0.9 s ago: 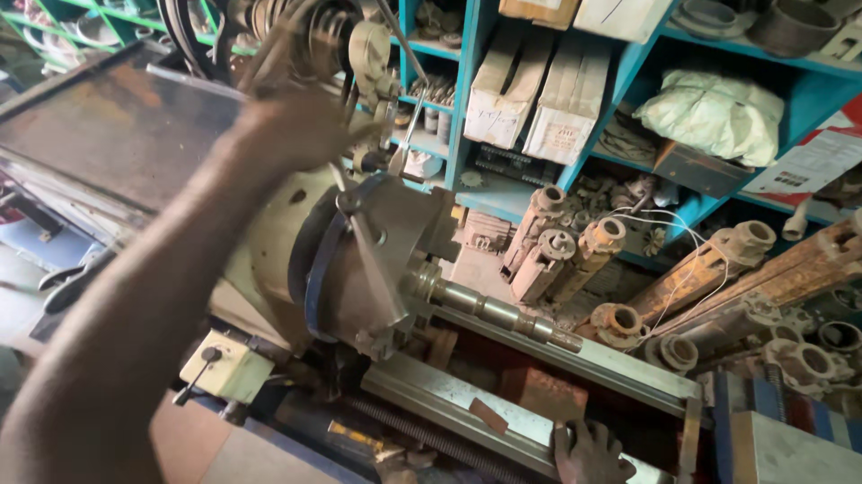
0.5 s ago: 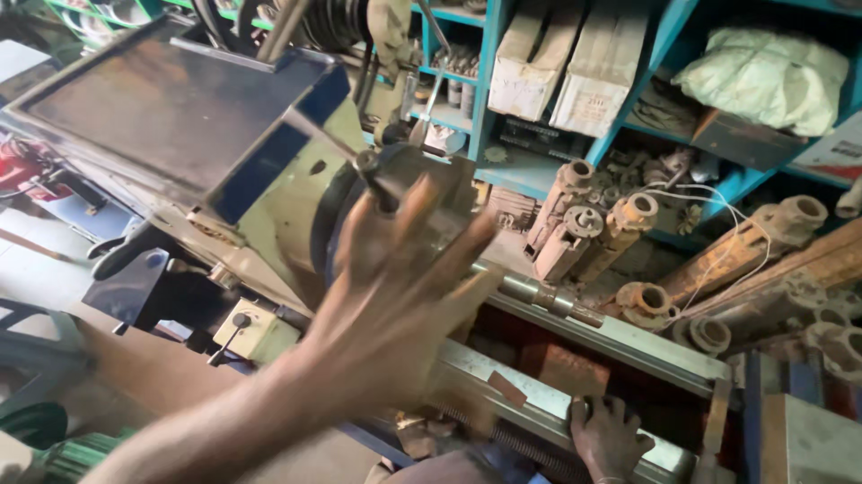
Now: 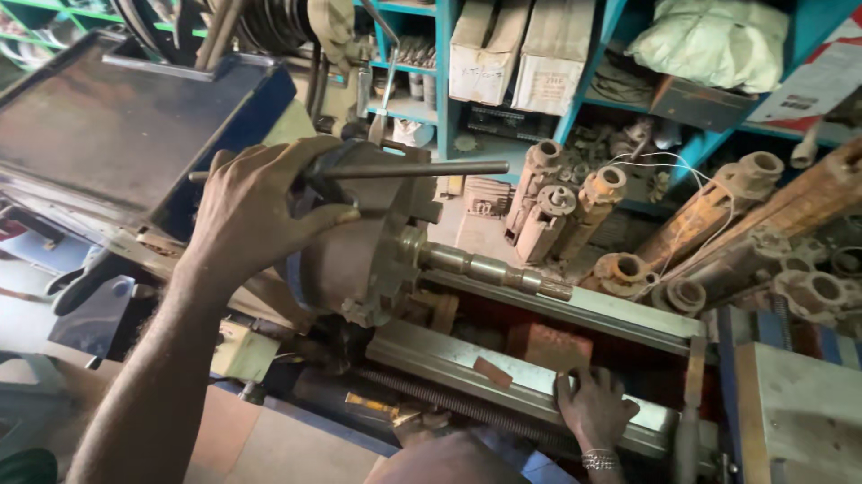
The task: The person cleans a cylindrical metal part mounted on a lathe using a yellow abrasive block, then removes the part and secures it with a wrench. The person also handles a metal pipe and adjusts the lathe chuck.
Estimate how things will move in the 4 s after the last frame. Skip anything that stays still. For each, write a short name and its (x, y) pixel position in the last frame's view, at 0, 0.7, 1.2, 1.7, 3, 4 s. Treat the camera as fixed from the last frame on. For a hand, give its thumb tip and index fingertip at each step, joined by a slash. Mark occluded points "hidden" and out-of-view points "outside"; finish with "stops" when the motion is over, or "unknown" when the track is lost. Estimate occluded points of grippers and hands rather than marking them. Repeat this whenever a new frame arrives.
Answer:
T-handle chuck key: (327, 173) (119, 371) (343, 378) (363, 388) hidden (388, 343)
stepped cylindrical metal shaft: (485, 269) (485, 269) (485, 269) (485, 269) (467, 260) (512, 310)
left hand: (348, 217)/(328, 148) (151, 347)/(156, 349) (345, 389)/(340, 397) (353, 367)/(349, 363) (463, 341)/(451, 306) (440, 281)/(453, 270)
right hand: (561, 380)/(579, 376) (563, 382)/(583, 376) (564, 382)/(583, 380) (565, 384)/(585, 381) (499, 274)/(493, 260) (612, 361)/(622, 337)

